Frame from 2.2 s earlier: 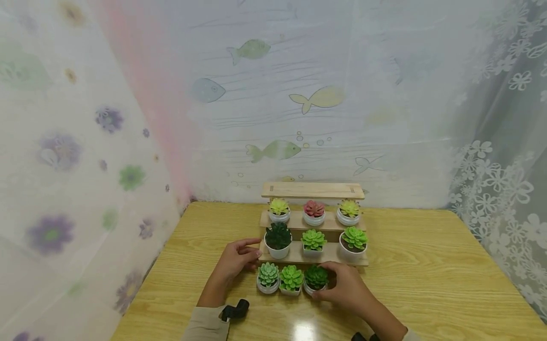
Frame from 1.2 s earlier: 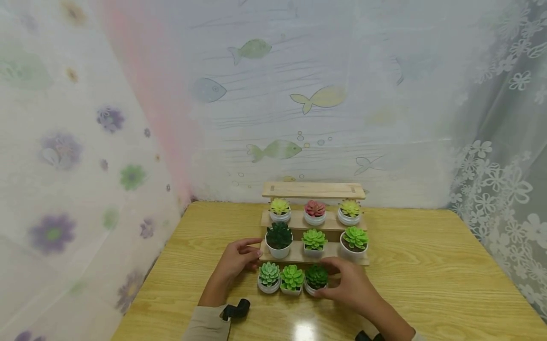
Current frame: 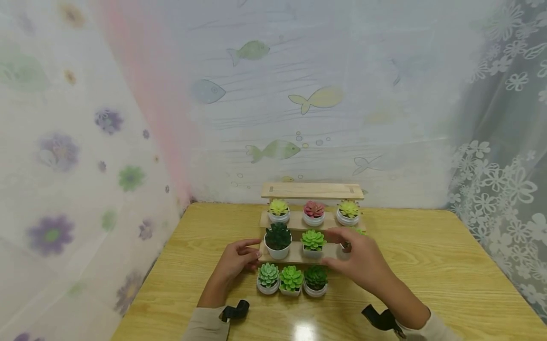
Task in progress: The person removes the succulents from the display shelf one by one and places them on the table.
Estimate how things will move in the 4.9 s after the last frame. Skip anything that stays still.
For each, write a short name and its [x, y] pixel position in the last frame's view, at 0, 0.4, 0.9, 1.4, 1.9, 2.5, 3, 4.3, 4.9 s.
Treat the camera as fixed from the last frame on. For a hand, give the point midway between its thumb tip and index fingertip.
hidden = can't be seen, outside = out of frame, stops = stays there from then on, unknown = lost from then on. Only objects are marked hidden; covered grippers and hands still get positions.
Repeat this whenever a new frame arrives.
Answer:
yellow succulent in white pot: [348, 212] [348, 212] [348, 212] [348, 212] [349, 212] [348, 212] [348, 212] [342, 223] [339, 240]
right hand: [320, 246] [329, 229] [338, 214] [347, 206] [347, 208] [346, 211] [346, 212] [340, 221] [336, 238]

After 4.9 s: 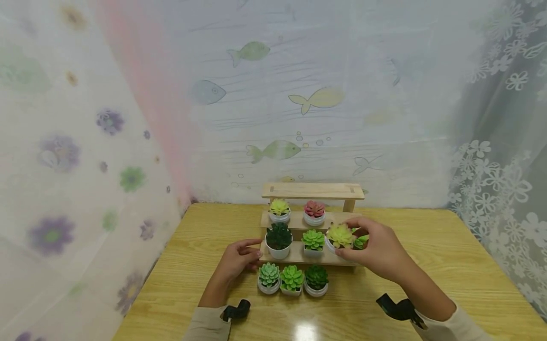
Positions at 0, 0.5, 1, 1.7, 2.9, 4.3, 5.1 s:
yellow succulent in white pot: [339, 239] [340, 255] [343, 267] [345, 278] [342, 281] stops
right hand: [336, 237] [337, 253] [339, 266] [342, 277] [339, 281] [339, 280] [339, 266]

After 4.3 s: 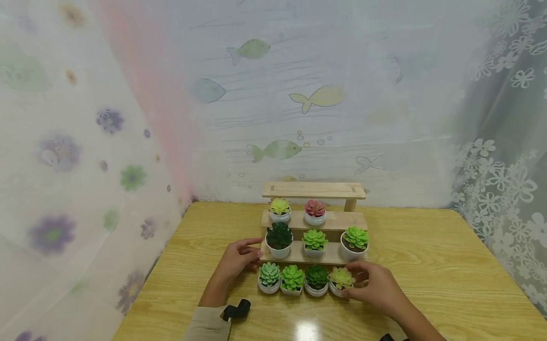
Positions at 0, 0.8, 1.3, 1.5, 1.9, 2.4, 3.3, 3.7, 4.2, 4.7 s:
right hand: [340, 280] [340, 267] [335, 245] [333, 237] [332, 228] [331, 216] [316, 211] [312, 213] [312, 217] [310, 211]

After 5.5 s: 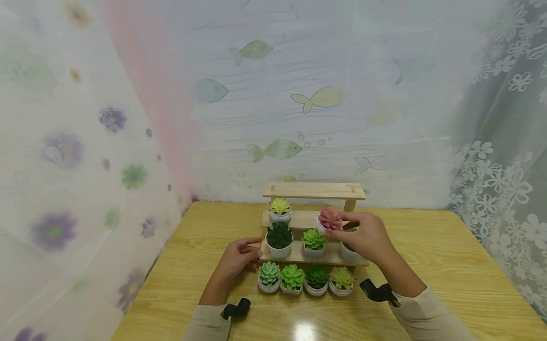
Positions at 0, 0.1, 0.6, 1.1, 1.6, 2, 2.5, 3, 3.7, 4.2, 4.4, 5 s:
pink succulent in white pot: [328, 222] [330, 226] [338, 240] [347, 253] [360, 265] [371, 272] [373, 282] [369, 282] stops
right hand: [324, 223] [326, 226] [336, 241] [346, 252] [358, 264] [371, 272] [374, 281] [371, 282] [369, 284] [370, 283] [372, 278] [375, 248]

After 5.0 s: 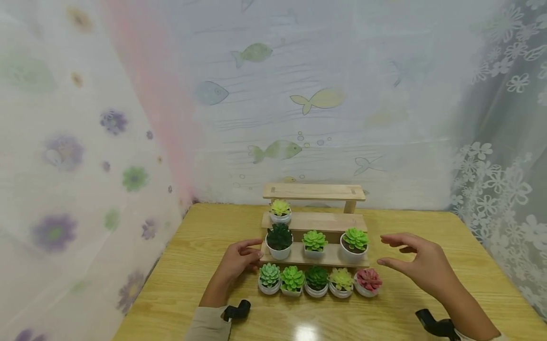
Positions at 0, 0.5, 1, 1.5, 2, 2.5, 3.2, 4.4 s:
right hand: [375, 249] [345, 230] [315, 216] [300, 213] [290, 211] [281, 211] [278, 211] [282, 203]

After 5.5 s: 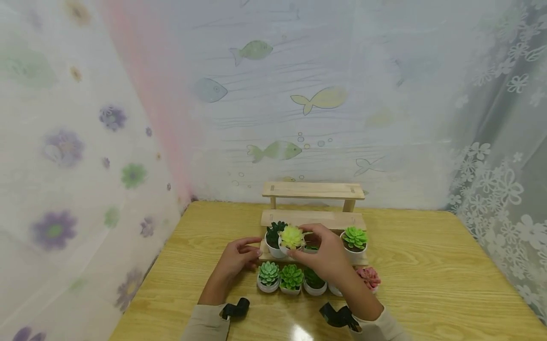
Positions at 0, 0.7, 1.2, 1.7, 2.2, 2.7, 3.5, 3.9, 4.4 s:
yellow-green succulent in white pot: [291, 240] [280, 272] [272, 296] [270, 315] [275, 311] [277, 306] stops
right hand: [289, 239] [278, 271] [270, 295] [270, 312] [273, 312] [276, 310] [279, 308] [286, 302] [311, 263]

